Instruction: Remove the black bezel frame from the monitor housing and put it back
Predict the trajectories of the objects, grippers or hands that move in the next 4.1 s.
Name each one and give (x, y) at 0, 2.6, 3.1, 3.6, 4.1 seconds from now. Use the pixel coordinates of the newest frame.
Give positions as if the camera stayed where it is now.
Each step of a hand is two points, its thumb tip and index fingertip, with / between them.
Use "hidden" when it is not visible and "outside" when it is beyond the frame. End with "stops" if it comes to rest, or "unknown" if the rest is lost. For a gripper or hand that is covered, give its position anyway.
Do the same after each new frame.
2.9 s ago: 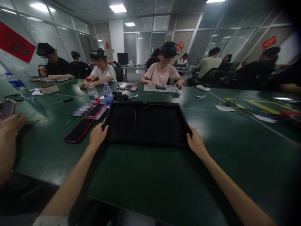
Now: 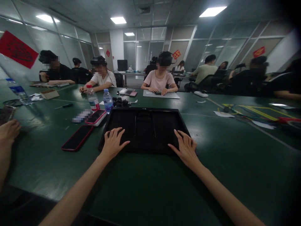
black rectangular bezel frame: (146, 129) hidden hidden hidden (152, 127)
left hand: (128, 141)/(125, 130) (103, 132)/(107, 133) (104, 132)/(107, 133) (107, 130)/(105, 127) (104, 130)/(105, 127)

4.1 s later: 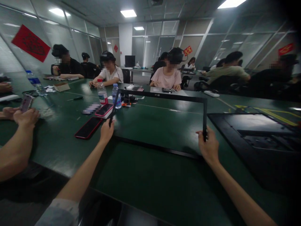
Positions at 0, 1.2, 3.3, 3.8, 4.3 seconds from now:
black rectangular bezel frame: (159, 122) (151, 130) (152, 131) (158, 111) (164, 106)
black monitor housing: (259, 139) (259, 139) (259, 139) (207, 136) (167, 133)
left hand: (113, 122)/(113, 120) (116, 127)/(114, 124) (124, 140)/(121, 136) (123, 132)/(121, 130) (123, 131)/(120, 129)
right hand: (199, 134)/(204, 126) (191, 140)/(190, 134) unknown

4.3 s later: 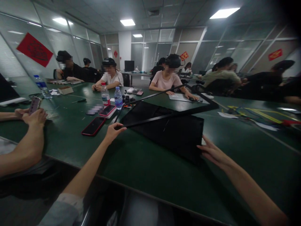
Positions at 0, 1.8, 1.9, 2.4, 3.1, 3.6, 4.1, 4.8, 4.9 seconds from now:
black rectangular bezel frame: (162, 105) (154, 124) (154, 125) (154, 119) (152, 126) (152, 125) (150, 123) stops
black monitor housing: (165, 129) (151, 125) (151, 125) (151, 125) (151, 127) (151, 126) stops
left hand: (126, 128)/(123, 126) (118, 125)/(117, 119) (117, 125)/(117, 120) (113, 126)/(114, 123) (113, 126)/(112, 122) stops
right hand: (197, 145)/(197, 133) (189, 135)/(190, 133) (190, 135)/(191, 133) (192, 134)/(191, 131) (189, 138)/(189, 134) (188, 134)/(188, 131) (187, 132)/(187, 128) unknown

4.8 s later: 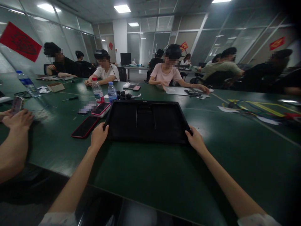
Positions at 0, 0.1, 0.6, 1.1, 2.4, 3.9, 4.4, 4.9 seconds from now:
black rectangular bezel frame: (147, 121) (147, 121) (147, 121) (147, 122) (151, 131) hidden hidden (203, 108)
black monitor housing: (147, 122) (147, 122) (147, 122) (147, 122) (151, 132) (246, 131) stops
left hand: (108, 126)/(106, 124) (108, 126)/(106, 124) (109, 125)/(105, 123) (122, 129)/(118, 118) (105, 124)/(105, 127) (108, 125)/(109, 125) (108, 125)/(109, 126) (108, 123)/(108, 122)

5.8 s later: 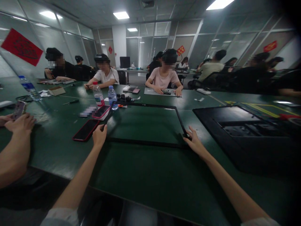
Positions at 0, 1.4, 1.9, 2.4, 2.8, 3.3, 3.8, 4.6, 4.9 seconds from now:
black rectangular bezel frame: (146, 124) (148, 129) (147, 126) (150, 100) (149, 96) (151, 117) (149, 121) (149, 122) (148, 124)
black monitor housing: (240, 131) (240, 131) (227, 130) (214, 129) (154, 125) (149, 125) stops
left hand: (107, 126)/(105, 125) (122, 143)/(122, 134) (123, 138)/(118, 136) (118, 129)/(115, 129) (116, 128)/(112, 127) (123, 135)/(118, 132) (123, 140)/(119, 136) (111, 127)/(109, 125) (112, 128)/(109, 125)
right hand: (183, 137)/(188, 126) (221, 134)/(223, 128) unknown

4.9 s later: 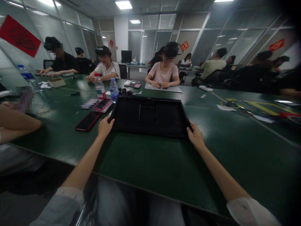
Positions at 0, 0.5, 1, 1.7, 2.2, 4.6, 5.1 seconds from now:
black rectangular bezel frame: (150, 117) (148, 115) (150, 114) (150, 114) (151, 120) hidden (162, 109)
black monitor housing: (150, 117) (148, 116) (150, 115) (150, 115) (151, 121) (246, 123) (246, 123)
left hand: (114, 119)/(111, 117) (116, 118)/(110, 112) (131, 119)/(129, 113) (117, 114)/(113, 110) (116, 113)/(113, 115) (115, 111)/(116, 114) (118, 112)/(116, 106)
right hand: (188, 128)/(188, 122) (184, 124)/(189, 117) (174, 124)/(177, 117) (185, 122)/(187, 116) (188, 126)/(188, 122) unknown

